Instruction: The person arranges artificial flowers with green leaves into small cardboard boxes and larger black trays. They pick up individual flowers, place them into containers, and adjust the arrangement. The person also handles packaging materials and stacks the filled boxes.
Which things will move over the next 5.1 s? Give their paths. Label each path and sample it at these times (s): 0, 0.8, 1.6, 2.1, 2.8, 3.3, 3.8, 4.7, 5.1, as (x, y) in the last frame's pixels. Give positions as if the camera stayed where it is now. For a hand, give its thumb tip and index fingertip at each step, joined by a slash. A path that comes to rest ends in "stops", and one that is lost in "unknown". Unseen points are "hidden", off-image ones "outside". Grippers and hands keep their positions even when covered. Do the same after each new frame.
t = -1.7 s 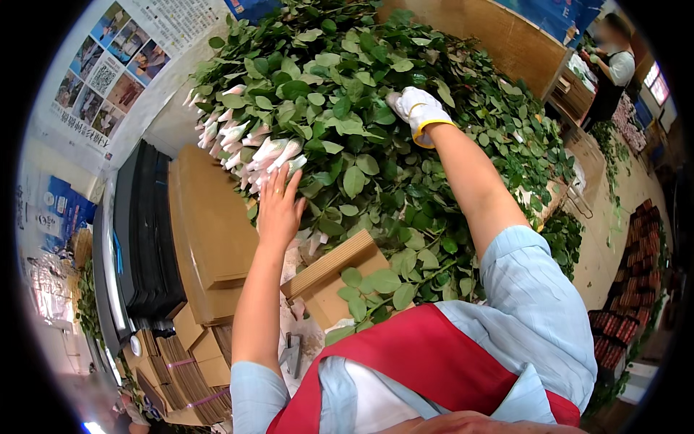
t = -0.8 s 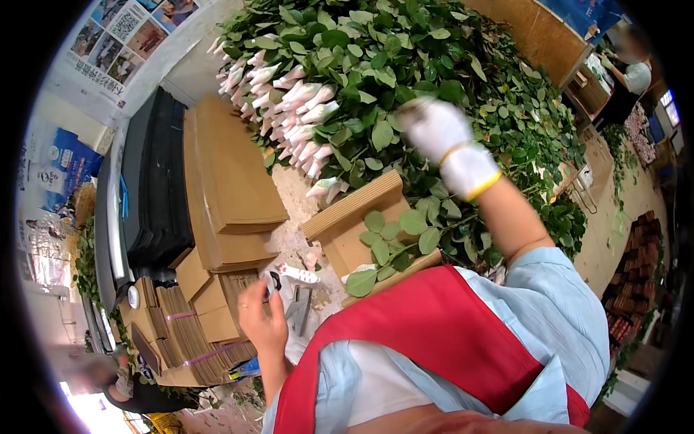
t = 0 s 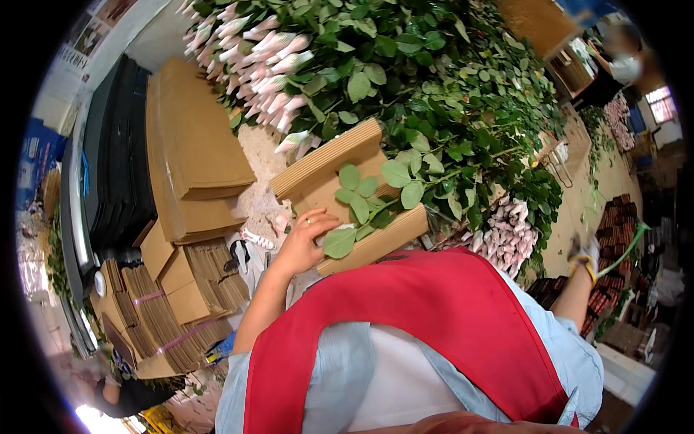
bunch of pink roses: hidden hidden hidden (350, 68) outside hidden hidden hidden hidden
pink rose with leafy stem: hidden hidden hidden hidden hidden hidden (364, 113) (386, 186) (375, 210)
left hand: (332, 244)/(337, 225) (331, 255)/(337, 236) (331, 235)/(331, 223) (334, 234)/(334, 222) (332, 233)/(334, 221) (326, 240)/(327, 227) (334, 249)/(337, 230) (335, 255)/(339, 236) (324, 256)/(321, 228)
right hand: (585, 221)/(581, 221) (369, 70)/(366, 47) (376, 111)/(370, 109) (363, 68)/(358, 63) outside (389, 81)/(387, 77) (382, 100)/(378, 95) (425, 89)/(419, 81) (393, 84)/(391, 78)

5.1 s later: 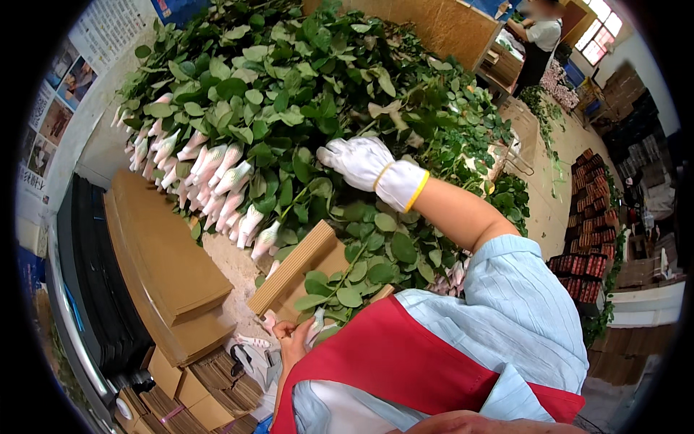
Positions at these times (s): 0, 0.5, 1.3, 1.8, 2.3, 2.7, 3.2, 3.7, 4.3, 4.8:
pink rose with leafy stem: (301, 195) (303, 179) (331, 268) (340, 286) (340, 278) stops
pink rose with leafy stem: hidden hidden hidden hidden (318, 196) (311, 200) (270, 136) hidden hidden hidden
pink rose with leafy stem: hidden hidden hidden hidden hidden hidden hidden (307, 203) (292, 191) (328, 255)
left hand: (319, 340)/(308, 318) (322, 335)/(308, 313) (329, 319)/(322, 306) (323, 327)/(320, 314) (331, 341)/(322, 321) (335, 346)/(324, 323) (334, 338)/(324, 318) (330, 336)/(314, 316) (320, 328)/(315, 313) (325, 315)/(306, 294)
right hand: (333, 163)/(330, 157) (337, 146)/(333, 139) (399, 230)/(384, 222) (407, 241)/(384, 226) (349, 190)/(341, 180) (353, 165)/(343, 162) (318, 131)/(316, 127) (347, 193)/(347, 190) (339, 132)/(333, 127) (382, 217)/(353, 204)

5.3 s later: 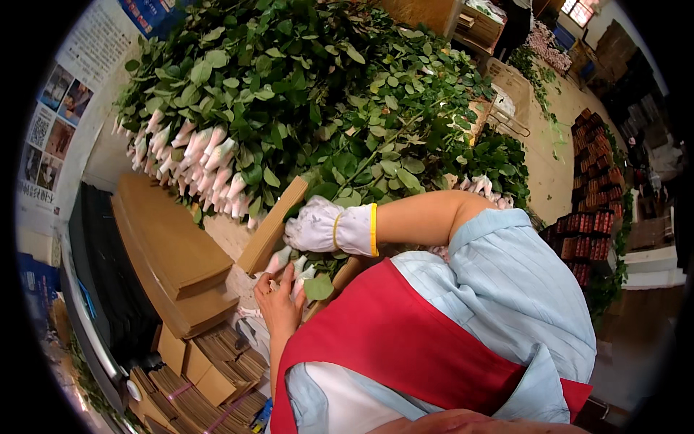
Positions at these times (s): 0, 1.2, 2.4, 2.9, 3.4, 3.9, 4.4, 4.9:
large bunch of pink roses: hidden hidden (279, 127) (223, 81) (217, 75) (212, 71) hidden hidden
left hand: (301, 293)/(288, 268) (297, 281)/(291, 271) (297, 280)/(292, 271) (241, 328)/(268, 297) (158, 250)/(226, 237) (166, 291)/(257, 256) (171, 229)/(197, 186) (271, 241)/(272, 231)
right hand: (297, 239)/(299, 234) (308, 157)/(307, 155) (312, 145)/(310, 143) (260, 24)/(256, 20) (227, 45)/(223, 34) (240, 63)/(238, 61) (215, 59)/(213, 55) (253, 46)/(241, 25)

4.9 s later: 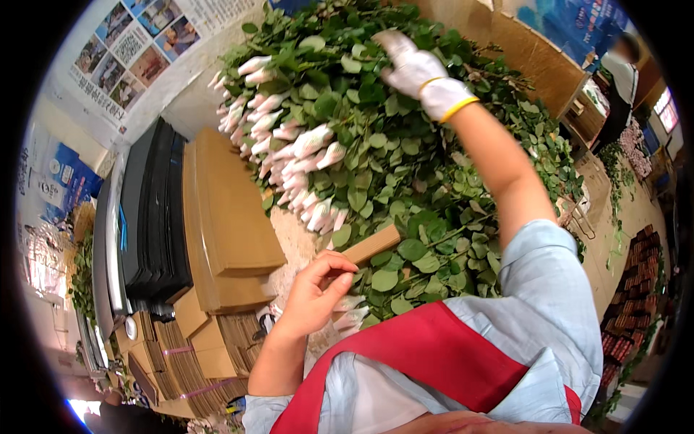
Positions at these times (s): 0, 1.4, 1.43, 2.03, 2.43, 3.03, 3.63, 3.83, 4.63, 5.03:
bunch of pink roses: hidden hidden hidden (307, 22) (323, 68) hidden hidden hidden hidden hidden
pink rose with leafy stem: hidden hidden hidden hidden hidden hidden hidden (341, 84) (338, 81) (278, 52)
left hand: (348, 280)/(352, 270) (329, 286)/(328, 277) (332, 287)/(331, 278) (310, 301)/(308, 293) (308, 300)/(308, 294) (301, 306)/(301, 299) (312, 307)/(312, 301) (320, 315)/(320, 309) (321, 320)/(324, 312) (321, 309)/(325, 301)
right hand: (387, 67)/(380, 39) (415, 125)/(406, 109) (414, 114)/(407, 109) outside (348, 71)/(340, 54) (367, 98)/(368, 92) (357, 96)/(358, 82) (363, 92)/(362, 73) (367, 76)/(367, 74) (317, 39)/(317, 38)

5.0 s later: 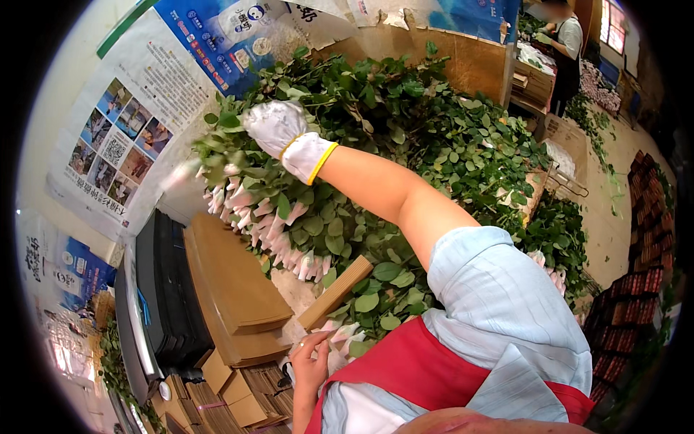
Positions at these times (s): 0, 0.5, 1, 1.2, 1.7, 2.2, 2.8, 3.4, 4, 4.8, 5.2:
bunch of pink roses: hidden (279, 119) (267, 96) (310, 181) (311, 185) hidden hidden hidden hidden hidden hidden
bunch of pink roses: hidden hidden hidden hidden (268, 133) (239, 123) (236, 191) (269, 194) (249, 87) (216, 128) (305, 167)
left hand: (324, 342)/(325, 334) (330, 342)/(330, 336) (313, 333)/(314, 326) (323, 325)/(324, 318) (322, 327)/(322, 321) (317, 325)/(317, 318) (224, 279)/(243, 252) (292, 249)/(275, 235) (273, 268)/(273, 266) (256, 267)/(230, 249) (304, 288)/(296, 276)
right hand: (259, 123)/(259, 121) (303, 115)/(293, 98) (316, 97)/(296, 79) (349, 164)/(320, 144) (281, 110)/(271, 105) (257, 108)/(252, 107) (270, 153)/(251, 152) (286, 173)/(284, 171) (280, 52)/(277, 52) (254, 114)/(247, 114) (335, 152)/(309, 133)

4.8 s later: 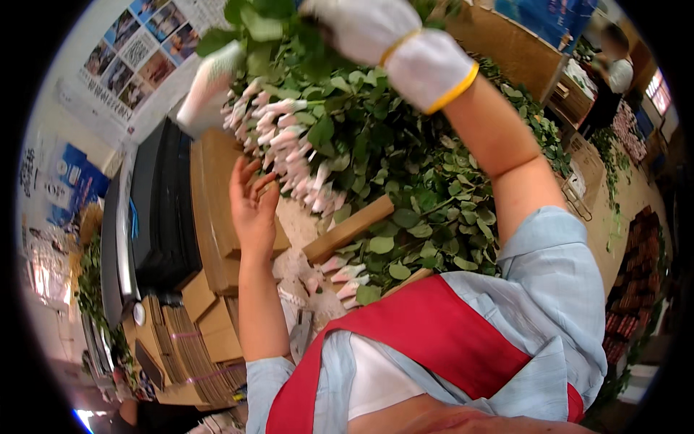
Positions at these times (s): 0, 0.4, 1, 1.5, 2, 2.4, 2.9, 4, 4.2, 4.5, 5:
bunch of pink roses: (276, 27) (344, 98) hidden hidden hidden hidden hidden hidden hidden hidden hidden
pink rose with leafy stem: hidden hidden (312, 78) (324, 101) hidden hidden hidden hidden hidden hidden hidden
bunch of pink roses: hidden hidden hidden hidden (277, 47) (293, 60) (287, 60) hidden hidden hidden hidden
bunch of pink roses: hidden hidden hidden hidden hidden hidden (330, 148) (336, 102) (346, 93) hidden hidden
pink rose with leafy stem: hidden hidden hidden hidden hidden hidden hidden hidden (350, 150) (342, 137) (341, 139)
left hand: (275, 182)/(249, 160) (317, 218)/(311, 204) (323, 219)/(317, 198) (309, 179)/(303, 167) (302, 183)/(301, 171) (298, 208)/(297, 197) (299, 191)/(291, 184) (275, 160)/(260, 150) (300, 178)/(290, 164) (304, 170)/(298, 150) (305, 188)/(304, 172)
right hand: (323, 23)/(313, 22) (378, 91)/(357, 66) outside (358, 95)/(343, 91) (288, 38)/(280, 37) (334, 90)/(318, 65) (356, 131)/(353, 121) (385, 132)/(360, 108) (387, 153)/(369, 133) (371, 103)/(372, 98) (369, 114)/(372, 108)

